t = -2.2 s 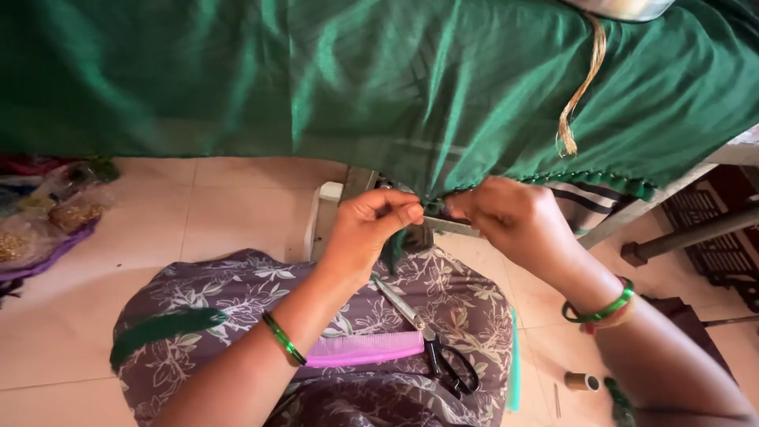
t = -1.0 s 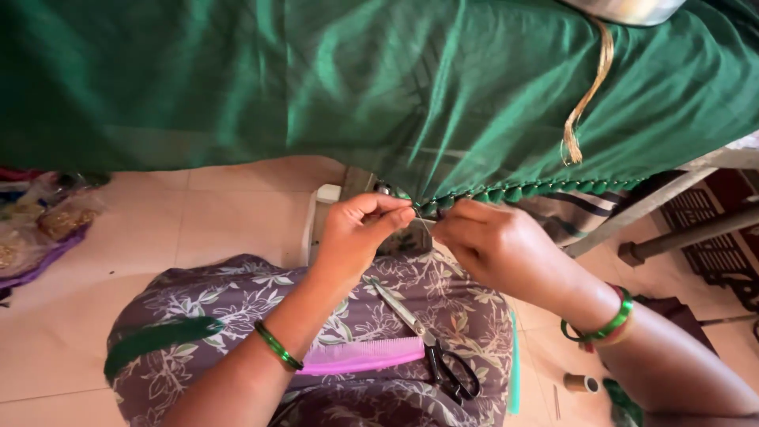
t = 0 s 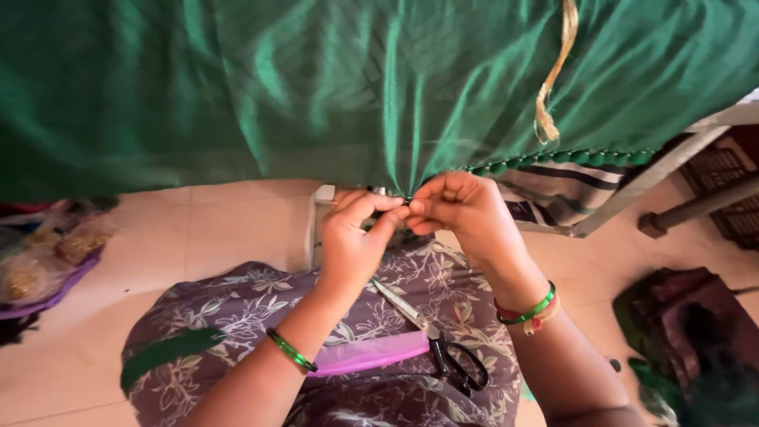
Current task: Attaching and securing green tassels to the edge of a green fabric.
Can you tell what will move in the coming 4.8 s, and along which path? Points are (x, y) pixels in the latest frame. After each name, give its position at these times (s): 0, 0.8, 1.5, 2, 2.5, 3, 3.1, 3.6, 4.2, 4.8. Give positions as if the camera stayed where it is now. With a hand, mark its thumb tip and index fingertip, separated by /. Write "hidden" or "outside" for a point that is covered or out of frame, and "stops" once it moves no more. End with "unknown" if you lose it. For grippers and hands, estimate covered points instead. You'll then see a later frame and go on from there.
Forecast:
green thread bundle: (385, 218) (405, 227) (405, 228) (394, 218) (402, 235) (407, 235) (409, 232) (401, 225) (410, 237) (407, 202)
green satin fabric with tassels: (374, 95) (379, 98) (377, 86) (373, 86) (370, 86) (373, 89) (376, 89) (381, 92) (379, 93) (360, 88)
left hand: (403, 210)/(394, 201) (392, 201)/(388, 195) (393, 196)/(388, 196) (418, 213)/(412, 204) (404, 206)/(402, 206) (411, 217)/(407, 217) (408, 219)/(403, 216) (424, 235)/(415, 221) (394, 214)/(393, 203) (396, 193)/(392, 198)
right hand: (420, 201)/(418, 199) (418, 201)/(421, 204) (419, 202)/(421, 204) (436, 214)/(430, 203) (425, 205)/(414, 191) (426, 216)/(425, 201) (434, 204)/(434, 199) (422, 219)/(422, 215) (436, 208)/(434, 198) (442, 204)/(432, 195)

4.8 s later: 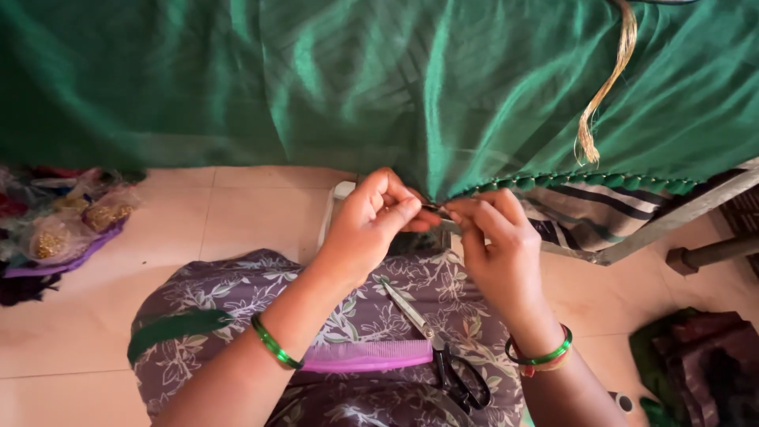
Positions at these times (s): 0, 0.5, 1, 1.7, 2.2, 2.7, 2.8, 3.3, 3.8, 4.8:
black-handled scissors: (436, 343) (436, 343) (436, 343) (436, 343) (436, 343) (436, 343) (434, 350) (493, 385) (473, 304) (544, 276)
green thread bundle: (427, 210) (439, 210) (434, 230) (427, 257) (397, 201) (398, 240) (405, 235) (400, 233) (394, 231) (417, 203)
green satin fabric with tassels: (391, 93) (392, 89) (388, 90) (411, 92) (405, 87) (403, 115) (405, 116) (392, 110) (379, 92) (392, 89)
left hand: (416, 200)/(412, 204) (432, 213)/(430, 209) (428, 213)/(423, 203) (419, 199)/(413, 205) (405, 219)/(401, 217) (396, 205)/(391, 209) (397, 209)/(393, 213) (394, 195)/(390, 197) (379, 196)/(374, 198) (421, 188)/(425, 190)
right hand: (462, 215)/(453, 205) (458, 198)/(452, 187) (443, 201)/(439, 191) (460, 215)/(467, 215) (434, 279)/(439, 278) (474, 426)/(469, 389) (465, 419)/(467, 393) outside/(501, 410) (513, 354)/(504, 349) (554, 338)/(572, 305)

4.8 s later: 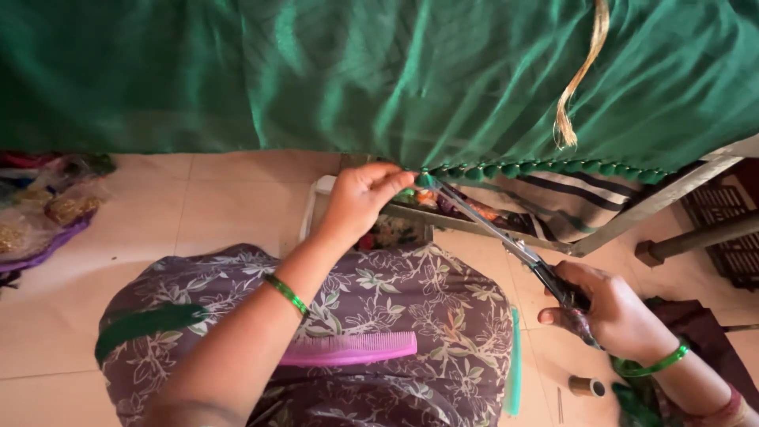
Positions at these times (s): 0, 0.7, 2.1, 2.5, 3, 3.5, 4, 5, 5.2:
black-handled scissors: (528, 256) (473, 204) (448, 355) (448, 355) (448, 355) (479, 380) (536, 352) (565, 222) (559, 218)
green thread bundle: (404, 193) (387, 199) hidden (573, 316) (499, 319) stops
green satin fabric with tassels: (377, 81) (367, 80) (405, 113) (401, 133) (337, 136) (433, 148) (426, 103) (398, 76) (401, 76)
left hand: (408, 179)/(411, 180) (393, 188)/(403, 190) (397, 207)/(393, 169) (405, 154)/(413, 175) (400, 192)/(398, 195) (393, 164)/(423, 155) (435, 202)/(459, 189) (459, 174)/(475, 167) (460, 176)/(476, 167)
right hand: (538, 320)/(553, 288) (497, 264)/(521, 227) (480, 232)/(479, 222) (506, 300)/(492, 286) (454, 380)/(442, 353) (514, 406)/(505, 386) (548, 404)/(542, 370) (568, 309)/(616, 274) (558, 304)/(606, 270)

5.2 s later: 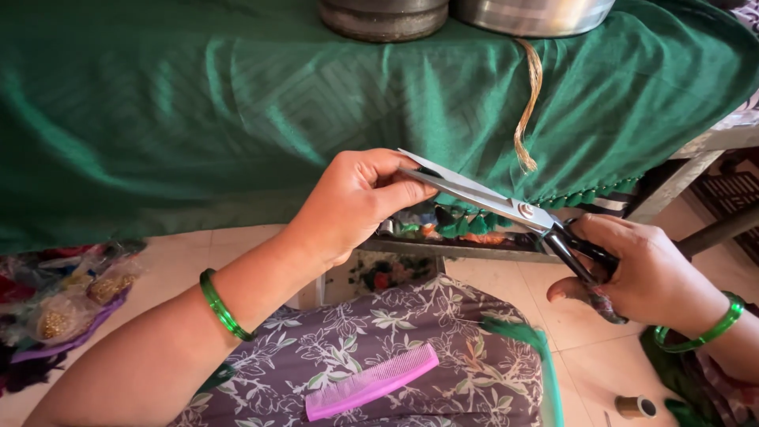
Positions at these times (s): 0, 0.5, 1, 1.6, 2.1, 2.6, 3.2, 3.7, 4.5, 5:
black-handled scissors: (534, 217) (548, 224) (561, 220) (542, 225) (544, 222) (586, 213) (539, 222) (542, 216) (465, 406) (462, 401)
green satin fabric with tassels: (362, 119) (365, 120) (366, 118) (369, 120) (371, 122) (370, 125) (365, 122) (366, 125) (355, 153) (357, 151)
left hand: (425, 190)/(438, 181) (420, 186)/(433, 182) (421, 187)/(433, 180) (415, 181)/(423, 177) (421, 189)/(428, 184) (424, 197)/(432, 178) (414, 179)/(425, 176) (417, 186)/(427, 182) (395, 201)/(404, 224) (389, 214)/(399, 233)
right hand: (551, 298)/(588, 258) (568, 299)/(597, 259) (564, 290)/(587, 263) (560, 299)/(588, 256) (560, 293)/(590, 261) (591, 286)/(619, 250) (552, 293)/(578, 249) (550, 282)/(578, 252) outside/(489, 410) (394, 341)/(381, 333)

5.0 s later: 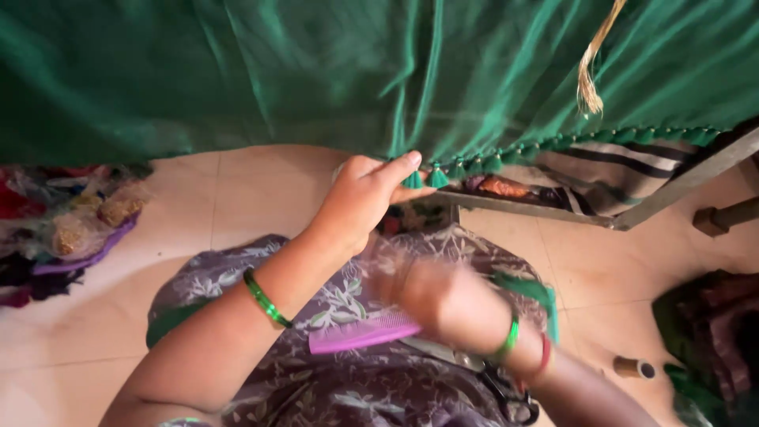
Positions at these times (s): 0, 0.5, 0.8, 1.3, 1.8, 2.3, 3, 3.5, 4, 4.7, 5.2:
green thread bundle: (524, 288) (524, 288) (548, 296) (499, 273) (441, 252) (439, 242) (436, 226) (371, 208) (356, 187) (396, 178) (386, 181)
green satin fabric with tassels: (385, 77) (404, 79) (404, 82) (381, 82) (376, 63) (376, 63) (368, 62) (355, 59) (332, 58) (360, 54) (359, 53)
sewing needle: hidden hidden hidden hidden hidden hidden hidden (406, 153) (401, 164) (418, 167) (429, 169)
left hand: (416, 159)/(424, 183) (421, 146)/(433, 173) (432, 157)/(447, 168) (449, 151)/(451, 158) (455, 277)/(450, 276) (396, 151)/(402, 151) (408, 186)/(414, 189) (393, 170)/(409, 204) (400, 157)/(401, 183) (411, 166)/(430, 188) (405, 160)/(421, 185)
right hand: (406, 299)/(393, 289) (494, 297)/(486, 284) (492, 289)/(483, 279) (502, 249)/(494, 234) (473, 248)/(469, 242) (468, 218)/(466, 209) (437, 187)/(432, 187) (411, 193)/(418, 187) (433, 154)/(437, 151) (459, 141)/(468, 149) (452, 156)/(468, 157)

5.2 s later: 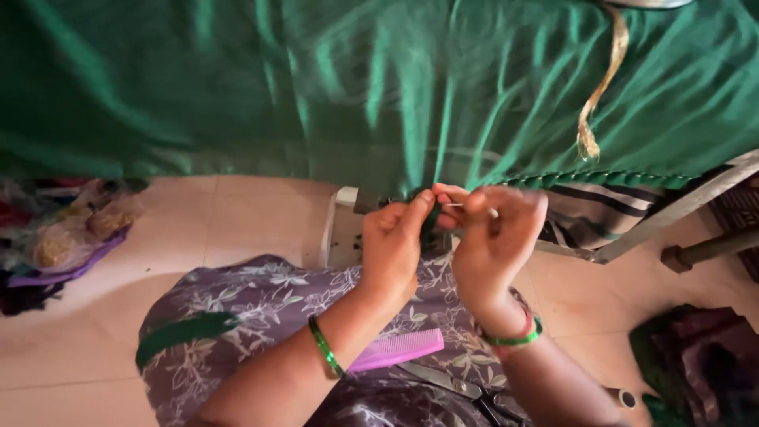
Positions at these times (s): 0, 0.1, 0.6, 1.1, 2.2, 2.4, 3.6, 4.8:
pink plastic comb: (391, 350) (391, 350) (391, 350) (391, 350) (391, 350) (391, 350) (491, 250) (473, 250)
green thread bundle: (431, 217) (431, 216) (429, 217) (425, 223) (423, 223) (422, 221) (403, 238) (403, 224)
green satin fabric with tassels: (389, 95) (385, 96) (378, 99) (385, 98) (388, 100) (390, 93) (374, 111) (368, 97)
sewing needle: (458, 205) (460, 189) (464, 183) (469, 178) hidden hidden hidden hidden
left hand: (426, 193)/(440, 217) (425, 196)/(417, 233) (428, 199)/(445, 222) (429, 192)/(441, 196) (420, 222)/(431, 223) (418, 227)/(423, 229) (419, 199)/(421, 209) (415, 196)/(419, 207)
right hand: (476, 193)/(490, 195) (480, 169)/(478, 177) (468, 193)/(477, 195) (482, 159)/(493, 161) (470, 237)/(436, 228) (446, 190)/(420, 189) (483, 241)/(455, 224) (457, 249)/(436, 236)

